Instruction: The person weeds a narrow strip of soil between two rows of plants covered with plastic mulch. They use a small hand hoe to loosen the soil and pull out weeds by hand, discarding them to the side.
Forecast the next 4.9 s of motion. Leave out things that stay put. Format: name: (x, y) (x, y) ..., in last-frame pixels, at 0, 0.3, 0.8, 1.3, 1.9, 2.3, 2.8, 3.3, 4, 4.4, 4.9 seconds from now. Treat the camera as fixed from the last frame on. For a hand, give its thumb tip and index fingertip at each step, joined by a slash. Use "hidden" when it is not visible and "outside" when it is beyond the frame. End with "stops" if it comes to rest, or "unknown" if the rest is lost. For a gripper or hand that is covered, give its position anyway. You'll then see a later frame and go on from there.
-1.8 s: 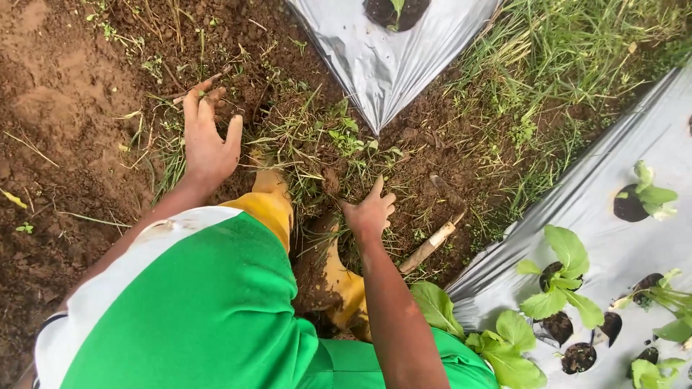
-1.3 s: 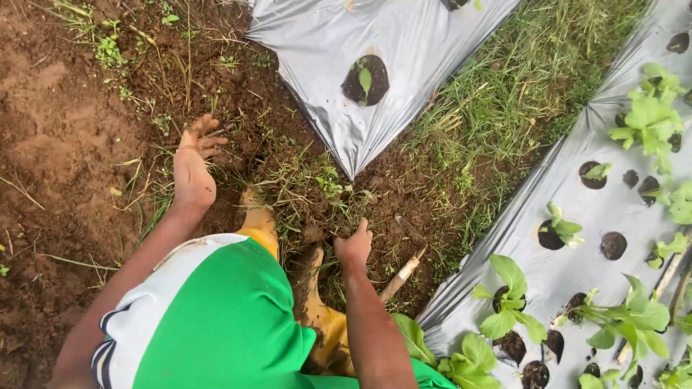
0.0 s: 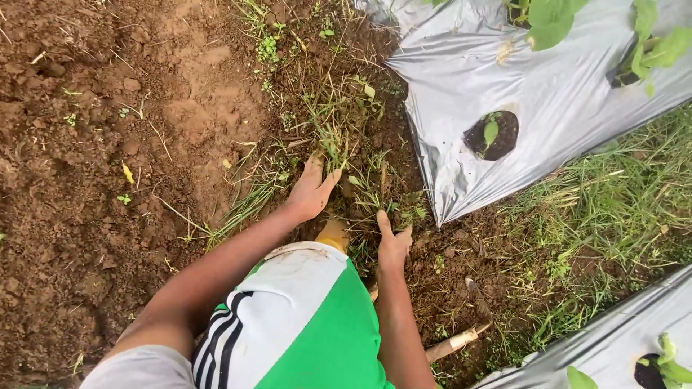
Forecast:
small handful of grass scraps: hidden hidden hidden (396, 236) (388, 248) (378, 238) (368, 245) (414, 233) (322, 128) hidden hidden
small green weed sprig: hidden hidden hidden hidden hidden hidden hidden (458, 246) (434, 248) (427, 268) (403, 247)
left hand: (340, 169)/(323, 150) (343, 171)/(322, 154) (343, 176)/(330, 131) (350, 184)/(337, 139) (347, 184)/(333, 139) (355, 194)/(340, 144) (353, 200)/(332, 152) (350, 204)/(333, 149) stops
right hand: (379, 211)/(411, 227) (366, 204)/(400, 218) (430, 242)/(427, 233) (384, 243)/(439, 243) (359, 248)/(395, 246) (358, 238)/(415, 233) (374, 247)/(407, 233) (416, 237)/(448, 238) (421, 247)/(445, 240) (421, 266)/(418, 264) (393, 245)/(397, 244)

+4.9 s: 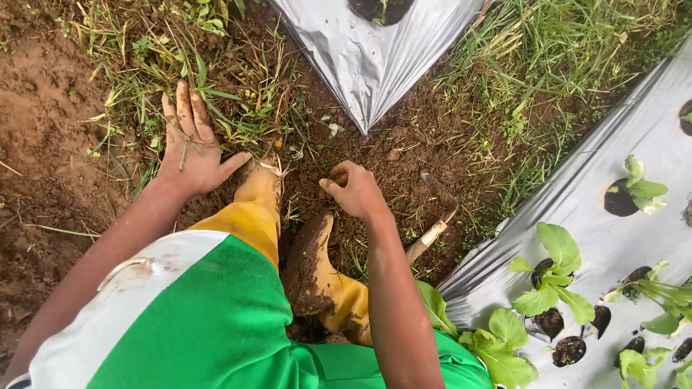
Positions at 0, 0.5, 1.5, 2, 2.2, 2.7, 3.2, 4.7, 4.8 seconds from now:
small hand hoe with wooden handle: (432, 233) (432, 233) (468, 242) (493, 287) (498, 296) (480, 268) (445, 278) (511, 288) (540, 296)
small green weed sprig: (335, 179) (314, 145) hidden hidden hidden hidden hidden hidden hidden
left hand: (251, 155)/(195, 95) (252, 153)/(196, 94) (246, 146)/(192, 102) (205, 93)/(191, 63) (286, 57)/(259, 14) (437, 239)/(410, 201) (448, 244)/(436, 220) (500, 167)/(484, 138) (508, 156)/(477, 145)
right hand: (322, 182)/(330, 177) (320, 156)/(314, 170) (443, 263)/(456, 264) (465, 306)/(471, 308) (470, 310)/(477, 318) (457, 284)/(462, 283) (429, 291)/(434, 301) (486, 304)/(490, 312) (515, 303)/(515, 309)

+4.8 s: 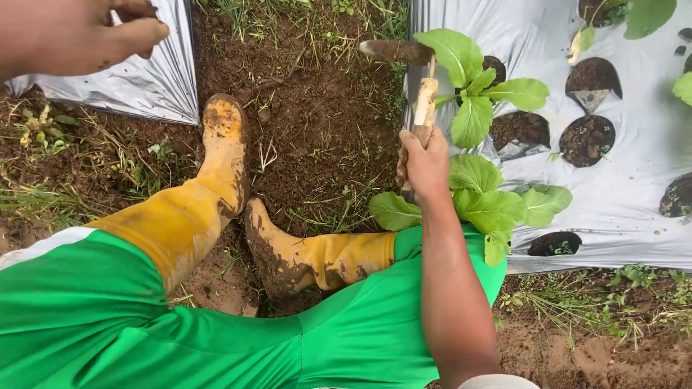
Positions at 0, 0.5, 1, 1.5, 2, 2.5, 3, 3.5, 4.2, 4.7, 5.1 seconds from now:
small hand hoe with wooden handle: (425, 105) (461, 88) (452, 84) (447, 85) (443, 83) (443, 85) (436, 86) (433, 88) (392, 105) (402, 97) (386, 111)
left hand: (165, 31)/(144, 48) (386, 129)/(376, 152) (402, 113)/(397, 135) (367, 112)/(374, 127) (400, 89)/(402, 112) (383, 97)/(386, 116) (381, 107)/(382, 114) (372, 99)/(360, 103) (357, 102)/(353, 115) (354, 102)/(352, 110) (351, 100)/(349, 104)
right hand: (405, 133)/(411, 138) (442, 116)/(448, 124) (432, 111)/(430, 121) (429, 111)/(425, 116) (427, 107)/(420, 116) (426, 110)/(424, 117) (419, 114)/(418, 120) (414, 113)/(413, 120) (389, 142)/(399, 127) (392, 141)/(404, 121) (389, 143)/(396, 131)

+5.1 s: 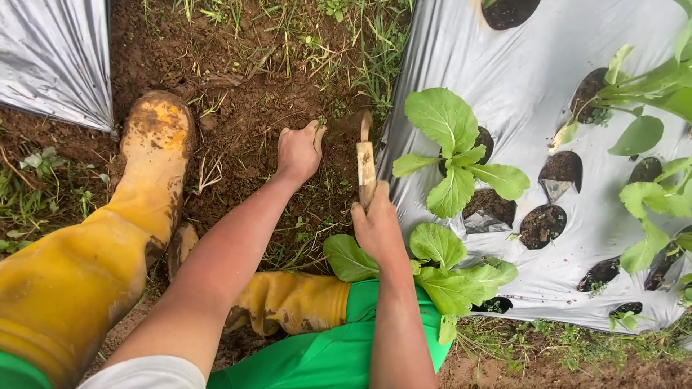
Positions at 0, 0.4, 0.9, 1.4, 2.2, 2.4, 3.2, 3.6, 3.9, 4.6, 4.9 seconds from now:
small hand hoe with wooden handle: (365, 162) (365, 163) (439, 153) (437, 158) (389, 151) (394, 153) (421, 150) (386, 155) (384, 162) (383, 150) (361, 172)
tuft of weeds with long grass blades: (378, 81) (378, 81) (378, 81) (378, 79) (365, 115) (363, 113) (366, 110) (356, 108) (355, 111) (309, 108) (362, 82)
left hand: (324, 126)/(319, 124) (315, 121)/(310, 119) (387, 100)/(362, 98) (381, 89)/(370, 78) (368, 122)/(365, 115) (365, 113)/(361, 136) (359, 112)/(353, 131) (358, 112)/(355, 131) (356, 115)/(353, 137) (310, 89)/(295, 114) (334, 13)/(296, 19)
right hand: (363, 200)/(373, 186) (359, 205)/(365, 195) (402, 189)/(408, 195) (409, 187)/(413, 193) (379, 186)/(397, 162) (381, 186)/(405, 161) (399, 193)/(426, 170) (377, 190)/(395, 164) (377, 195)/(396, 168) (370, 186)/(394, 160) (354, 201)/(354, 175)

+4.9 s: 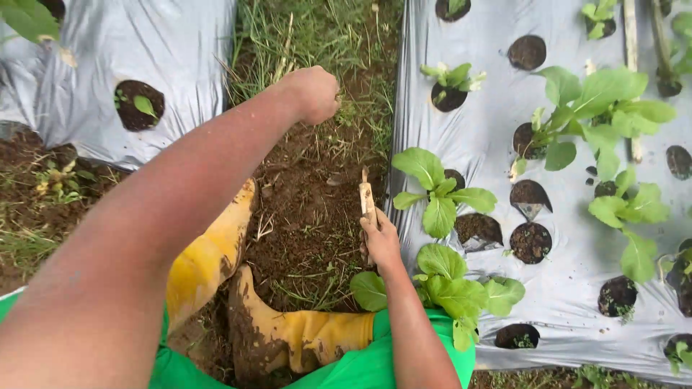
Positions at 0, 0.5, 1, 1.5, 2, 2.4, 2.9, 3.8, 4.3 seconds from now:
small hand hoe with wooden handle: (367, 199) (333, 247) (344, 270) (344, 270) (344, 270) (344, 270) (344, 270) (344, 270) hidden
tuft of weeds with long grass blades: (339, 97) (264, 200) (336, 246) (330, 240) (321, 242) (318, 244) (323, 240) (315, 228) (309, 243)
left hand: (338, 104)/(320, 111) (242, 197)/(239, 210) (330, 246)/(317, 245) (332, 243)/(320, 237) (317, 242)/(298, 241) (314, 248)/(287, 241) (321, 242)/(303, 242) (306, 226)/(278, 229) (309, 251)/(294, 247)
right hand: (364, 220)/(363, 207) (335, 264)/(338, 249) (326, 258)/(337, 228) (330, 251)/(319, 240) (330, 253)/(319, 248) (325, 254)/(322, 242) (337, 253)/(336, 262) (338, 236)/(339, 248) (298, 262)/(294, 247)

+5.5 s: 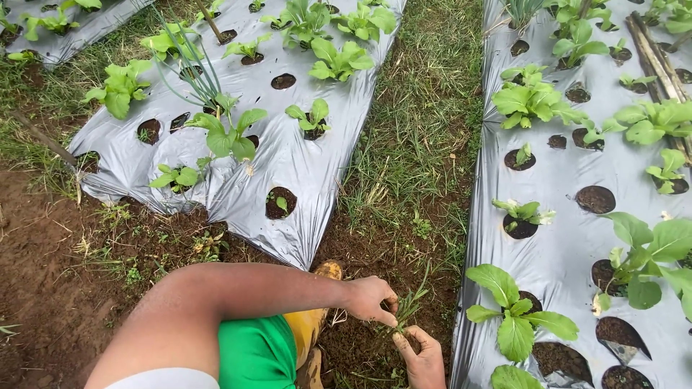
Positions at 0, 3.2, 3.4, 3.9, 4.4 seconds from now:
tuft of weeds with long grass blades: (407, 308) (428, 265) (425, 268) (423, 279) (414, 304)
left hand: (396, 324)/(392, 318) (433, 300)/(433, 294) (424, 299)/(414, 294) (413, 299)/(414, 289) (394, 325)/(399, 316)
right hand: (394, 334)/(399, 341) (429, 331)/(427, 345) (427, 324)/(417, 332) (363, 334)/(361, 312) (392, 329)/(392, 337)

